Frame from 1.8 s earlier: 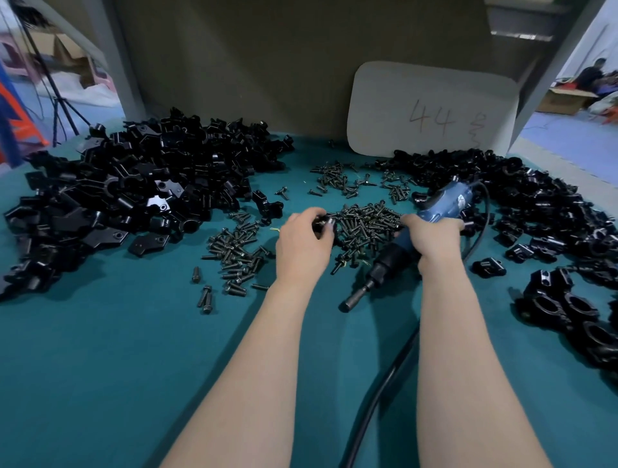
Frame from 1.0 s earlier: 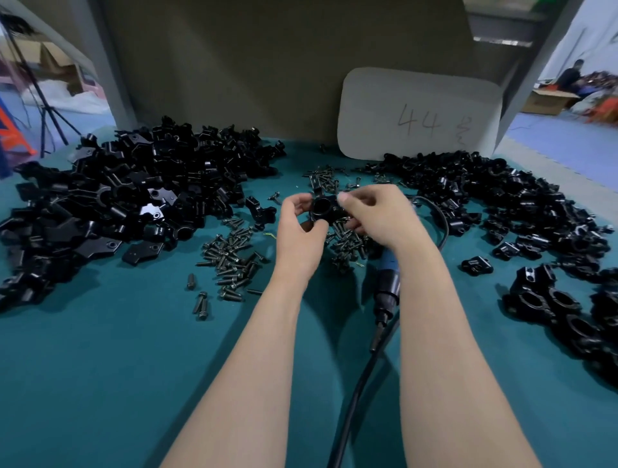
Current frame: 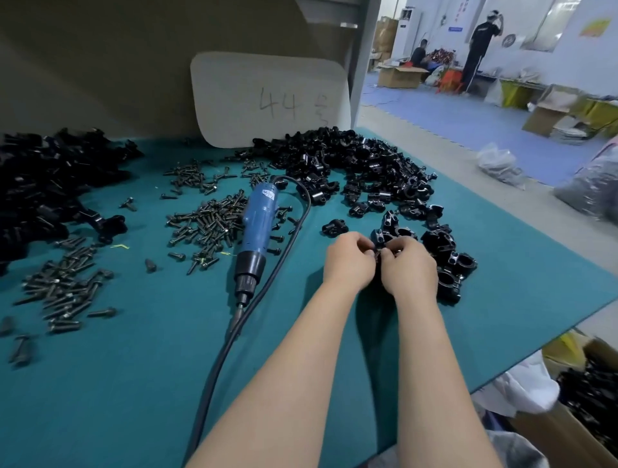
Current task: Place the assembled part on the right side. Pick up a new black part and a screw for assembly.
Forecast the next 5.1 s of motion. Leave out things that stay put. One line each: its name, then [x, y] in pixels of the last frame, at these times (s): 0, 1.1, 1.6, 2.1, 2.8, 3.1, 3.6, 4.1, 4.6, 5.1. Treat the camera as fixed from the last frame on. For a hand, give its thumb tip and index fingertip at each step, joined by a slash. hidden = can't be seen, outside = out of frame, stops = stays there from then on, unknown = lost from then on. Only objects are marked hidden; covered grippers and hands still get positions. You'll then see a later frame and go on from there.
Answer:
black clamp bracket: hidden [111, 204] [240, 170] [280, 171] [269, 187] [265, 193] [258, 203] [191, 189] [177, 200] [154, 206]
black clamp cap: hidden hidden hidden hidden hidden hidden [325, 188] [280, 186] [221, 184] [198, 194]
left hand: [367, 247]/[373, 245] [35, 224]/[41, 221] [240, 180]/[239, 182] [265, 165]/[256, 146] [216, 180]/[220, 170] [251, 201]/[236, 187] [243, 202]/[243, 197] [190, 198]/[185, 180] [143, 196]/[139, 183] [166, 214]/[163, 198]
right hand: [388, 246]/[387, 243] [95, 201]/[119, 193] [271, 175]/[264, 162] [304, 187]/[304, 189] [333, 206]/[333, 196] [323, 215]/[329, 208] [316, 185]/[337, 189] [205, 160]/[212, 190] [194, 193]/[200, 193] [187, 196]/[185, 204]

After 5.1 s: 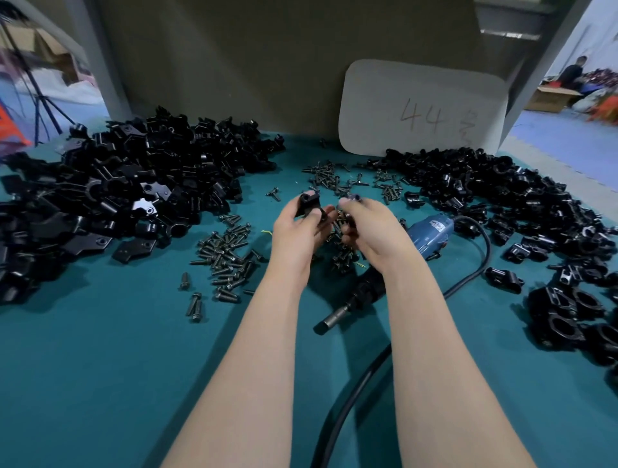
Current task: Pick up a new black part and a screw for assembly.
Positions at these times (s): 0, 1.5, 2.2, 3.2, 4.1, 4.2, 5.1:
black clamp bracket: [309, 203] [303, 204] [290, 207] [290, 212] [309, 214] [306, 216] [287, 205]
black clamp cap: [351, 200] [316, 197] [297, 212] [294, 203] [315, 212] [312, 214] [296, 211]
left hand: [317, 213]/[321, 197] [317, 214]/[305, 193] [296, 199]/[297, 199] [302, 204]/[295, 207] [322, 209]/[312, 216] [319, 208]/[309, 213] [297, 201]/[295, 204]
right hand: [340, 199]/[337, 207] [308, 204]/[321, 191] [326, 266]/[328, 255] [342, 248]/[338, 245] [320, 198]/[322, 193] [316, 198]/[317, 196] [317, 254]/[320, 244]

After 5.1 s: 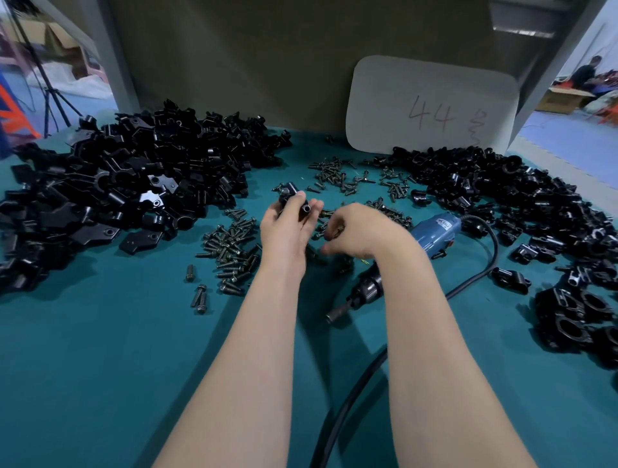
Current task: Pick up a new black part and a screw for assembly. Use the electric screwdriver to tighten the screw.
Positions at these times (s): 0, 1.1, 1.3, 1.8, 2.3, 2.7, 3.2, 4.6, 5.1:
blue electric screwdriver: [423, 241] [423, 241] [423, 241] [423, 241] [423, 241] [409, 254] [402, 252] [425, 202] [425, 203]
black clamp cap: [302, 206] [299, 191] [305, 191] [312, 192] [303, 192] [297, 199] [297, 201] [304, 211] [305, 210]
left hand: [303, 196]/[301, 199] [311, 194]/[309, 193] [318, 196]/[317, 194] [319, 193]/[309, 182] [313, 190]/[314, 192] [309, 204]/[303, 200] [305, 203]/[300, 204] [307, 210]/[297, 213] [307, 213]/[295, 217]
right hand: [322, 249]/[325, 240] [322, 200]/[324, 197] [324, 199]/[326, 199] [330, 193]/[329, 217] [351, 176]/[354, 212] [398, 212]/[437, 211] [385, 239]/[433, 219] [461, 167]/[442, 185] [454, 174]/[443, 189]

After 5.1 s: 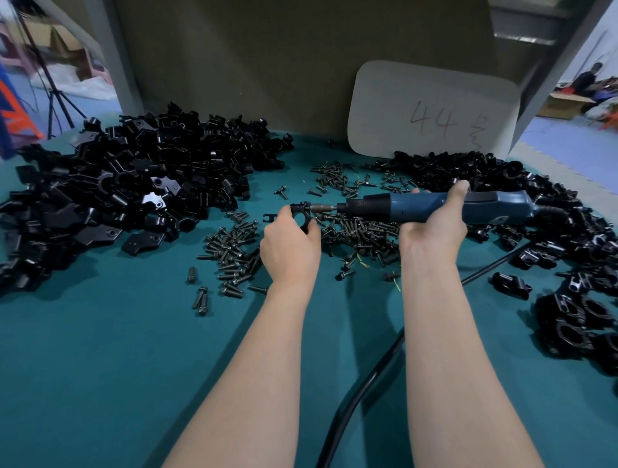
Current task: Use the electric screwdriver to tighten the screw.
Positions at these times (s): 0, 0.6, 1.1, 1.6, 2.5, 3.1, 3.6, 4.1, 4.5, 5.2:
blue electric screwdriver: [427, 207] [423, 210] [421, 208] [430, 186] [436, 194] [442, 197] [432, 193] [426, 185] [424, 180] [421, 171]
black clamp bracket: [299, 214] [298, 214] [298, 214] [301, 223] [310, 226] [294, 210] [286, 209] stops
left hand: [308, 216]/[297, 220] [305, 215]/[294, 217] [305, 215]/[292, 216] [314, 223]/[301, 232] [324, 225]/[304, 241] [303, 202]/[302, 209] [300, 199]/[303, 205] [297, 198]/[300, 205] [296, 198]/[299, 205] [296, 200]/[299, 211]
right hand: [456, 179]/[444, 194] [450, 185]/[437, 198] [448, 182]/[435, 196] [458, 157]/[439, 164] [472, 162]/[455, 171] [485, 170]/[462, 173] [469, 166]/[450, 171] [454, 160]/[445, 165] [450, 155]/[446, 160] [439, 144]/[439, 145]

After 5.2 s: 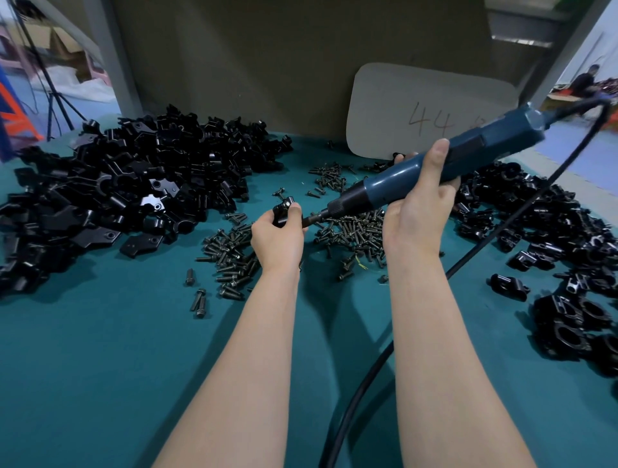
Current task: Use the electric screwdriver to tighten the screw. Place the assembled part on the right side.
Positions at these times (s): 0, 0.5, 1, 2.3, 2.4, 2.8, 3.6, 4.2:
blue electric screwdriver: [417, 174] [420, 166] [456, 192] [424, 253] [427, 255] [430, 248] stops
black clamp bracket: [282, 212] [289, 215] [319, 222] [382, 213] [411, 213] [528, 288] [520, 303] [513, 314]
left hand: [294, 202]/[297, 213] [300, 208]/[302, 216] [334, 208]/[316, 220] [393, 218]/[362, 188] [420, 222]/[396, 201] [503, 295]/[504, 296] [483, 253]/[490, 250] [211, 182]/[215, 169]
right hand: [436, 147]/[436, 147] [427, 139]/[429, 130] [500, 157]/[494, 171] [411, 234]/[447, 221] [430, 228]/[450, 226] [542, 245]/[537, 243] [496, 264]/[508, 252] [256, 195]/[263, 203]

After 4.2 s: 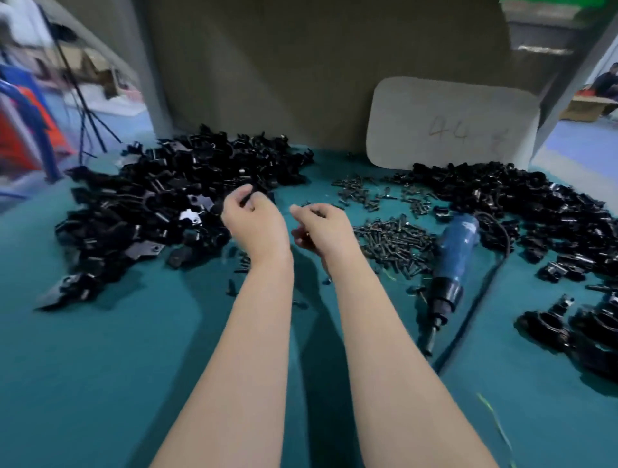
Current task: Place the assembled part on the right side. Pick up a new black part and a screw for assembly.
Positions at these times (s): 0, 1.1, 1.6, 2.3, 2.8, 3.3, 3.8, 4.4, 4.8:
black clamp bracket: hidden [375, 227] [350, 219] [333, 212] [359, 227] [334, 221] stops
black clamp cap: hidden [399, 217] [384, 216] [365, 215] [377, 225] [375, 216] [368, 208] [351, 214] [353, 215]
left hand: [248, 198]/[251, 186] [368, 213]/[362, 220] [338, 207]/[348, 217] [333, 213]/[309, 191] [347, 227]/[357, 217] [336, 220]/[336, 219] [365, 228]/[350, 213] [351, 230]/[346, 208] [351, 231]/[344, 207]
right hand: [289, 209]/[295, 218] [383, 220]/[366, 208] [363, 220]/[361, 214] [351, 217]/[346, 207] [370, 206]/[365, 200] [376, 194]/[378, 193] [352, 204]/[368, 201] [342, 217]/[351, 206] [341, 220]/[355, 209]

